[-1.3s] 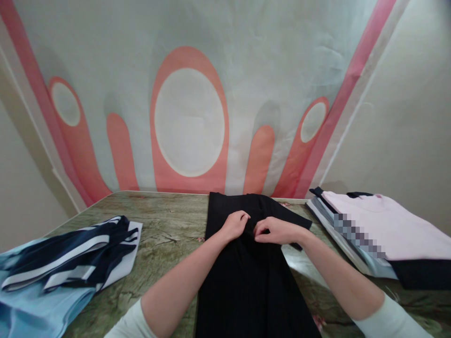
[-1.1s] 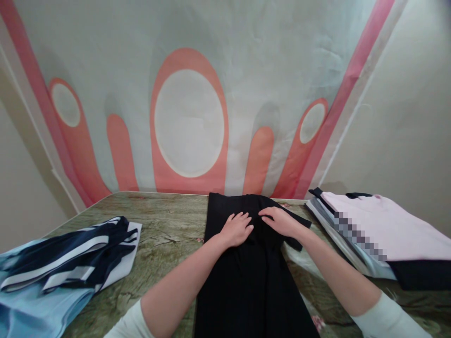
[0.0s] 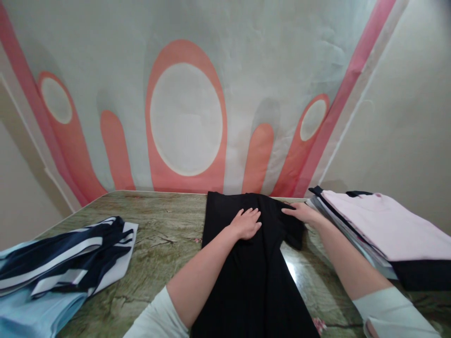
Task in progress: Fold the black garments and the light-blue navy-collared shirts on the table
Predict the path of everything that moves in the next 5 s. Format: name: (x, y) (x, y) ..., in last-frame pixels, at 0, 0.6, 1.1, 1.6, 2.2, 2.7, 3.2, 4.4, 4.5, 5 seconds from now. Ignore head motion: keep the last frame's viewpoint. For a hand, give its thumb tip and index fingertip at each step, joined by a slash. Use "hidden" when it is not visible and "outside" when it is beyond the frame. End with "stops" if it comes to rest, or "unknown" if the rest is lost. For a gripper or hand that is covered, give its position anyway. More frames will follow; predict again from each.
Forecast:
left hand: (261, 224)/(263, 214) (257, 218)/(262, 214) (229, 193)/(236, 201) (229, 210)/(227, 200) (216, 202)/(218, 198) (246, 216)/(246, 208) (253, 234)/(248, 215) (216, 209)/(215, 202) stops
right hand: (282, 210)/(283, 211) (253, 184)/(252, 190) (235, 200)/(232, 201) (255, 255)/(253, 241) (248, 251)/(244, 248) (255, 240)/(247, 238) (247, 220)/(245, 208) (258, 205)/(255, 199) (260, 205)/(255, 200) (257, 207)/(254, 202)

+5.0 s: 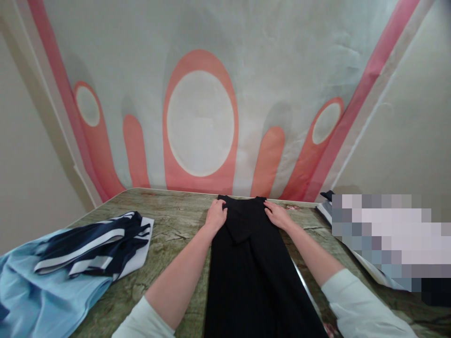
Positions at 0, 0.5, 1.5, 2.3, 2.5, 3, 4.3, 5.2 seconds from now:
left hand: (226, 209)/(226, 204) (225, 209)/(223, 209) (222, 201)/(219, 197) (242, 210)/(242, 200) (244, 221)/(242, 211) (237, 215)/(235, 207) (242, 226)/(253, 220) (250, 230)/(258, 227)
right hand: (267, 209)/(263, 203) (253, 214)/(246, 208) (255, 201)/(255, 198) (258, 199)/(259, 200) (263, 197)/(263, 197) (277, 226)/(270, 217) outside (268, 282)/(256, 252)

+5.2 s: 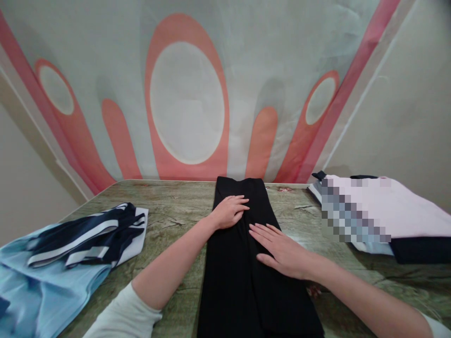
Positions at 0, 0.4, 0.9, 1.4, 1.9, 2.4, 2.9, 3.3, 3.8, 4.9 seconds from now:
black T-shirt: (245, 238) (245, 238) (245, 238) (245, 238) (247, 239) (251, 239) (249, 229) (248, 232) (244, 237) (239, 224)
left hand: (243, 213)/(251, 210) (245, 215)/(250, 204) (232, 201)/(232, 193) (220, 215)/(222, 206) (234, 236)/(232, 219) (245, 253)/(247, 231) (242, 221)/(245, 207) (220, 239)/(224, 223) (194, 227)/(197, 214) (177, 215)/(172, 204)
right hand: (259, 257)/(249, 232) (261, 281)/(244, 246) (266, 316)/(238, 268) (259, 259)/(249, 234) (263, 254)/(255, 229) (272, 258)/(261, 235) (272, 243)/(264, 222) (268, 249)/(264, 225) (226, 291)/(245, 269) (152, 319)/(154, 273)

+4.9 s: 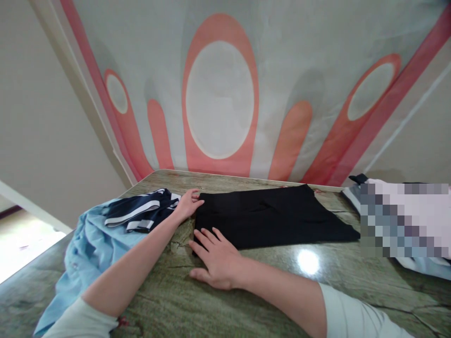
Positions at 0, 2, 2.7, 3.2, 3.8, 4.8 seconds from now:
black T-shirt: (264, 217) (264, 219) (262, 217) (262, 217) (256, 218) (279, 237)
left hand: (204, 202)/(200, 193) (191, 236)/(190, 238) (199, 216)/(196, 214) (210, 224)/(218, 211) (219, 241)/(220, 222) (258, 266)/(260, 235)
right hand: (190, 279)/(189, 246) (337, 217)/(342, 223) unknown

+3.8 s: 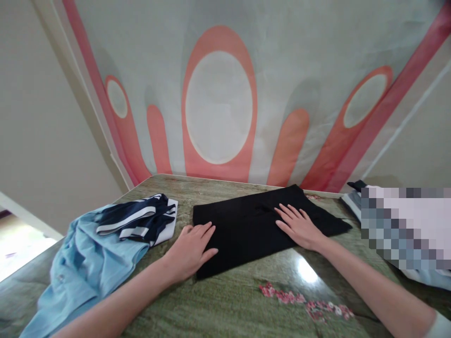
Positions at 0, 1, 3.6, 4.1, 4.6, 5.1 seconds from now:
black T-shirt: (255, 225) (278, 246) (286, 215) (286, 215) (283, 213) (284, 208)
left hand: (217, 250)/(219, 229) (257, 277)/(260, 243) (263, 204)/(256, 190) (257, 193)/(261, 190) (250, 192)/(253, 188) (298, 240)/(305, 221)
right hand: (278, 223)/(275, 210) (284, 256)/(272, 231) unknown

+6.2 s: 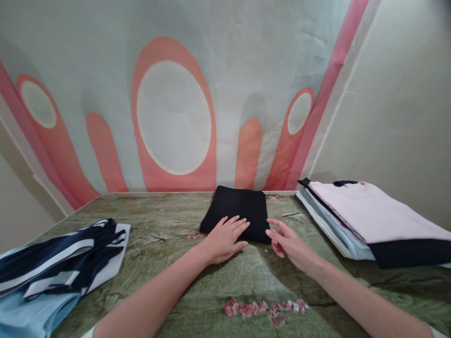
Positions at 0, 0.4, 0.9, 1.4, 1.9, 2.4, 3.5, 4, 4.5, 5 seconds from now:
black T-shirt: (238, 210) (238, 211) (244, 218) (241, 218) (245, 222) (252, 224) (261, 234) stops
left hand: (247, 244)/(252, 225) (247, 245)/(253, 226) (254, 246)/(257, 237) (254, 246)/(260, 238) (229, 221)/(231, 214) (240, 238)/(228, 225) (224, 224)/(227, 213) (213, 206)/(214, 208) (222, 208)/(219, 203) (218, 211)/(219, 207)
right hand: (268, 231)/(266, 221) (266, 239)/(265, 224) (269, 251)/(262, 251) (271, 219)/(269, 207) (270, 217)/(267, 204) (270, 215)/(268, 206) (252, 242)/(247, 224) unknown

